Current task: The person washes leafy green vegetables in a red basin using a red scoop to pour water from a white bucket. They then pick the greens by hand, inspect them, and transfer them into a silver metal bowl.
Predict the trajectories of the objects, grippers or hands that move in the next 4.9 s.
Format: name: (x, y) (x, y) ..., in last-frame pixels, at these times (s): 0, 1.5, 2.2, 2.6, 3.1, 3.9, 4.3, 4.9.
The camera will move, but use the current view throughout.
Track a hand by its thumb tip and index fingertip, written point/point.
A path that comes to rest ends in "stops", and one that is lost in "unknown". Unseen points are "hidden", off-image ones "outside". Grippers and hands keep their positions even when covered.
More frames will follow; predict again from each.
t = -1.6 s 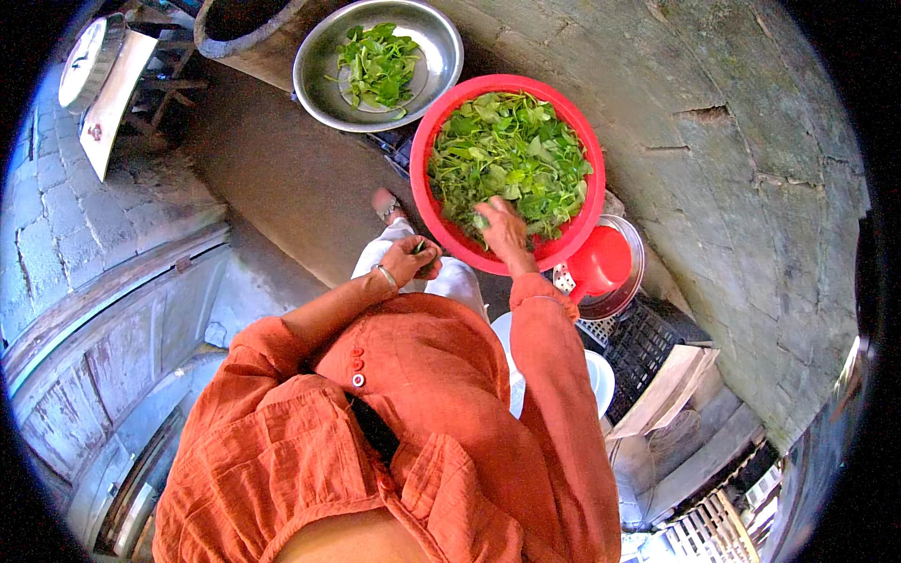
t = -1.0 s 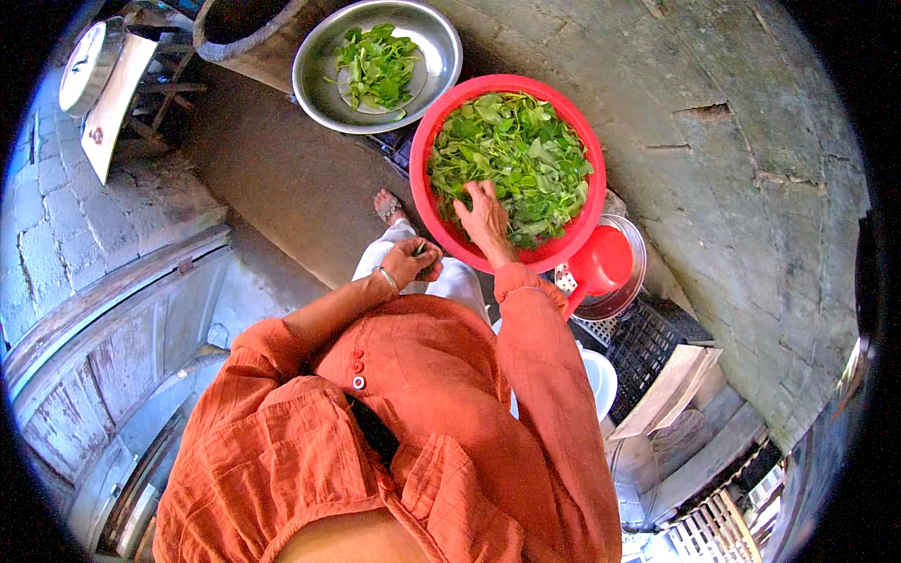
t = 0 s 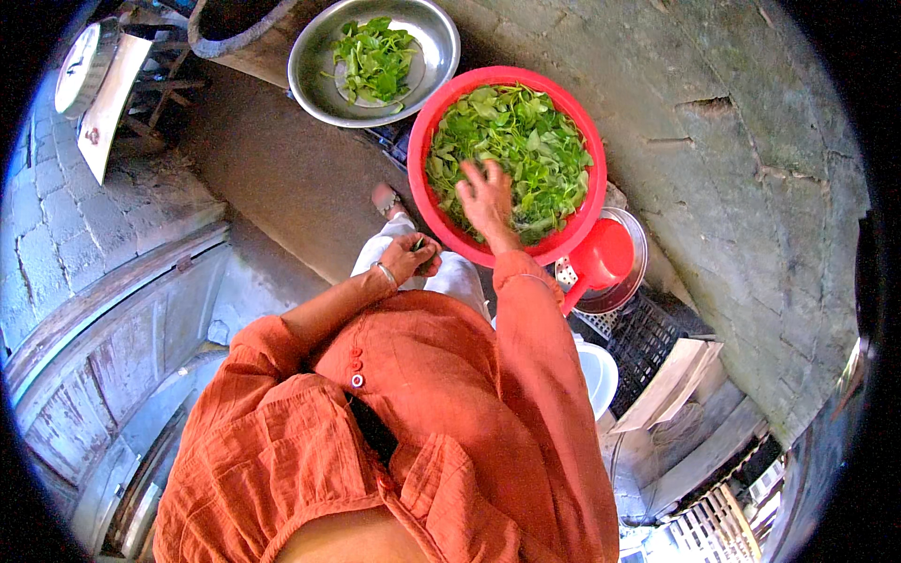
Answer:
pile of leafy greens: (508, 158) (505, 154) (506, 150) (475, 146) (475, 146) (475, 146) (501, 149) (506, 158)
handful of leafy greens: hidden (503, 194) (503, 180) (539, 189) (529, 133) (351, 70) stops
small green leaf scraps: (418, 245) (418, 245) (406, 242) (424, 240) (417, 236) (399, 232) (410, 240) (417, 247)
left hand: (432, 244)/(436, 249) (433, 245)/(436, 250) (420, 241)/(425, 245) (439, 241)/(442, 246) (432, 236)/(434, 240) (414, 230)/(418, 234) (427, 239)/(430, 245) (434, 248)/(437, 252)
right hand: (459, 192)/(464, 181) (500, 205)/(517, 185) (481, 200)/(489, 182) (542, 201)/(552, 188) (528, 152)/(541, 136) (463, 130)/(466, 118) (500, 208)/(500, 190) (497, 201)/(504, 188)

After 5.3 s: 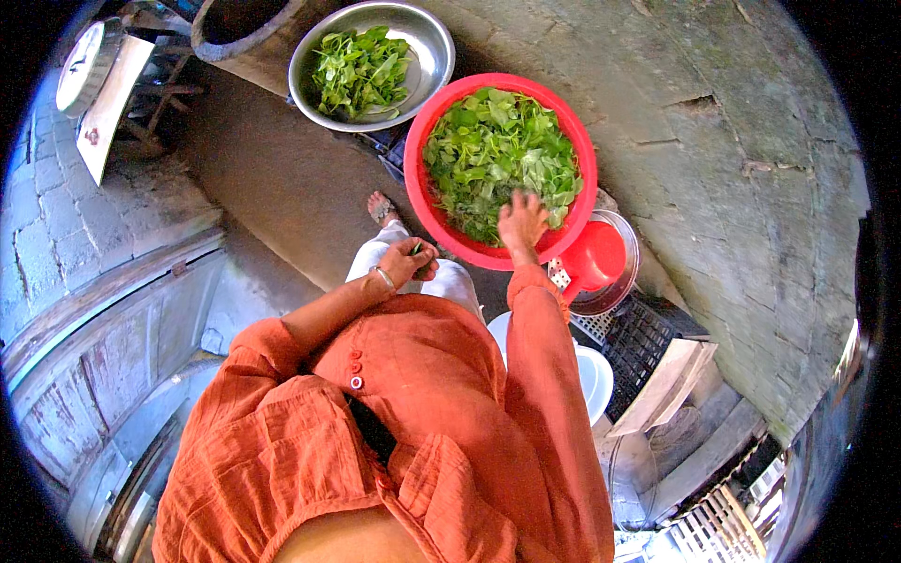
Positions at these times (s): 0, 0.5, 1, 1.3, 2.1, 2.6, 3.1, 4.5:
right hand: (499, 210)/(504, 195) (501, 220)/(503, 208) (498, 224)/(497, 213) (490, 218)/(493, 204) (505, 216)/(507, 210) (508, 214)/(513, 204) (448, 206)/(477, 184) (458, 151)/(464, 135)

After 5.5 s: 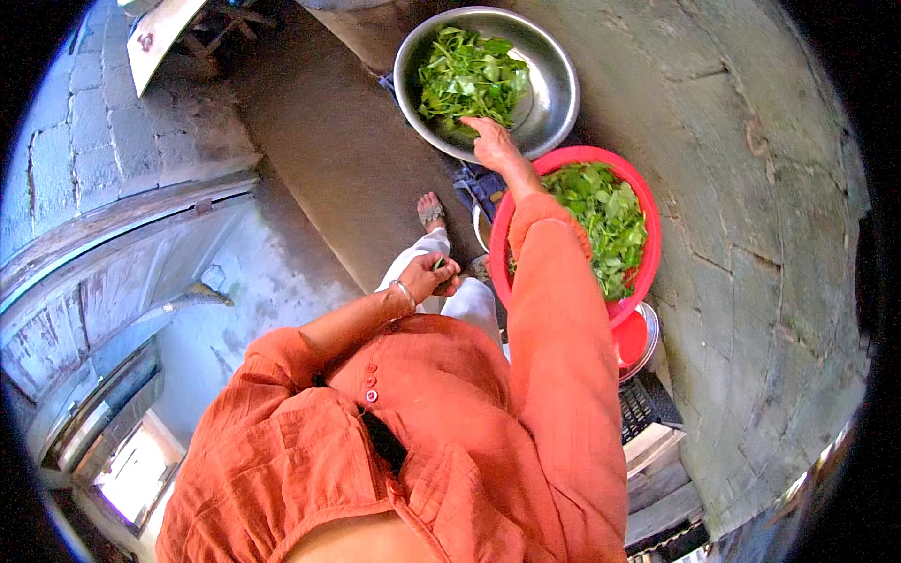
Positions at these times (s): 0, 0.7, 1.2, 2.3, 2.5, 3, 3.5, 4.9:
small green leaf scraps: (439, 263) (420, 238) (422, 235) (419, 236) (414, 234) (415, 231) (420, 233) (440, 232)
left hand: (453, 265)/(455, 269) (433, 238)/(437, 242) (435, 233)/(440, 238) (433, 234)/(437, 239) (427, 233)/(432, 237) (428, 229)/(433, 234) (433, 232)/(436, 237) (453, 234)/(457, 237)
right hand: (480, 138)/(465, 118) (519, 85)/(513, 68) (525, 101)/(509, 79) (498, 120)/(497, 115) (486, 124)/(488, 122) (481, 118)/(486, 119) (482, 117)/(491, 113) (501, 119)/(510, 105)

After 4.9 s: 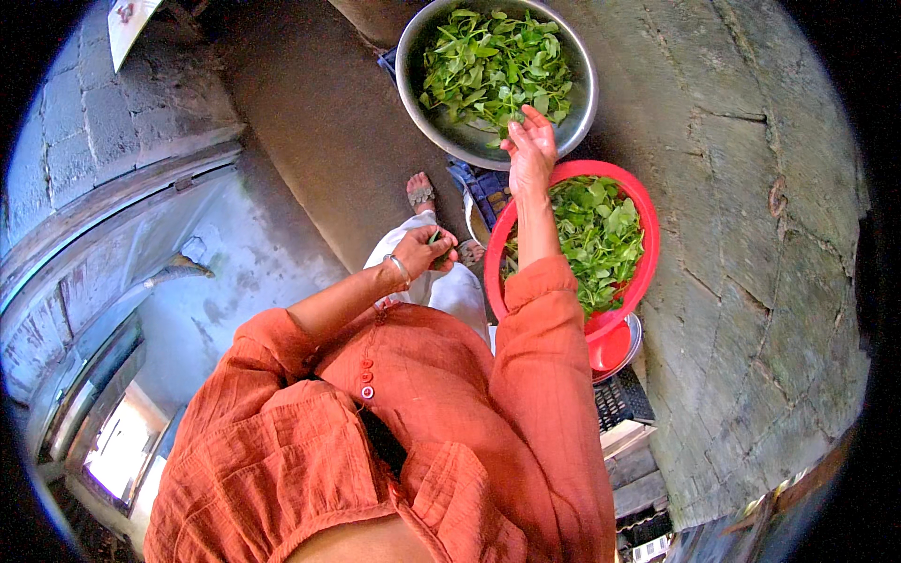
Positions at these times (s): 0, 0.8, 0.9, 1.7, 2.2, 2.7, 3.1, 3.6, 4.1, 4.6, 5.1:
green leafy sprig: (512, 118) (615, 311) (627, 339) (634, 405) (638, 407) (642, 407) (643, 401) (638, 375) (554, 123) hidden hidden
small green leaf scraps: (435, 236) hidden hidden hidden hidden hidden hidden hidden hidden hidden (556, 335)
left hand: (449, 239)/(452, 242) (592, 307)/(603, 288) (610, 340)/(626, 322) (629, 394)/(634, 388) (631, 401)/(637, 393) (630, 406)/(639, 398) (629, 402)/(638, 395) (622, 365)/(626, 358) (574, 168)/(567, 118) (629, 412)/(636, 392) (571, 350)/(570, 345)
right hand: (513, 124)/(525, 109) (626, 329)/(646, 301) (625, 354)/(649, 331) (633, 411)/(657, 405) (628, 410)/(657, 404) (636, 407)/(654, 404) (643, 403)/(656, 397) (657, 399)/(665, 386) (647, 393)/(661, 378) (622, 397)/(652, 373) (584, 328)/(596, 313)

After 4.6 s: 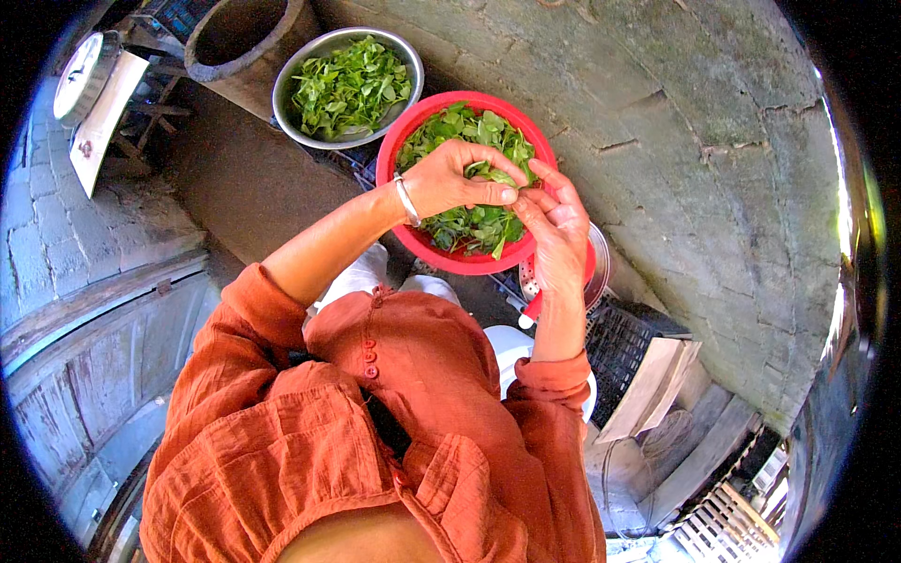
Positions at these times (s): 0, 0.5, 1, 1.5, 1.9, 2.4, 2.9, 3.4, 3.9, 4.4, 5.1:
handful of leafy greens: hidden hidden hidden hidden hidden hidden hidden hidden hidden (467, 199) (487, 167)
small green leaf scraps: hidden (437, 206) (377, 212) (383, 207) (380, 227) (382, 239) (371, 227) stops
left hand: (515, 192)/(522, 184) (459, 212)/(461, 212) (392, 213)/(399, 214) (394, 211)/(402, 206) (394, 224)/(401, 232) (397, 238)/(406, 239) (387, 228)/(393, 226) stops
right hand: (517, 203)/(533, 165) (477, 203)/(482, 185) (462, 212)/(459, 199) (455, 202)/(450, 191) (449, 188)/(456, 179) (455, 219)/(452, 204) (453, 191)/(454, 179) (440, 165)/(448, 147) (452, 212)/(461, 199) (439, 206)/(478, 185) (473, 182)/(492, 168)

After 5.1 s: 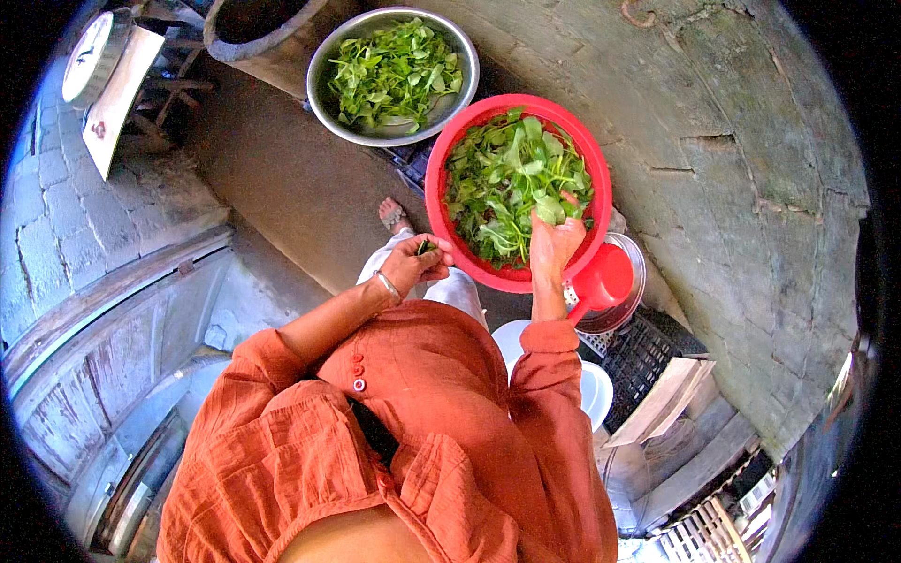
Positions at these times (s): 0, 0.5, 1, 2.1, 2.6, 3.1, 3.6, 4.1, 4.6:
pile of leafy greens: (510, 186) (523, 167) (520, 172) (518, 184) (513, 182) (505, 199) (515, 207) (506, 208) (494, 204)
handful of leafy greens: (542, 183) (387, 36) (393, 76) stops
small green leaf scraps: (424, 248) (394, 242) (392, 243) (390, 245) (393, 245) (392, 240) (397, 239) (407, 247) (407, 245)
left hand: (439, 250)/(446, 247) (409, 242)/(415, 241) (405, 244)/(412, 243) (406, 246)/(413, 245) (407, 245)/(415, 245) (407, 242)/(412, 243) (412, 240)/(419, 240) (422, 249)/(428, 248) (424, 247)/(431, 247)
right hand: (531, 205)/(552, 191) (380, 73)/(409, 46) (474, 198)/(472, 187) (488, 191)/(487, 174) (491, 163)/(499, 144) (541, 143)/(567, 135) (464, 217)/(484, 187) (501, 203)/(543, 195) (491, 213)/(504, 195)

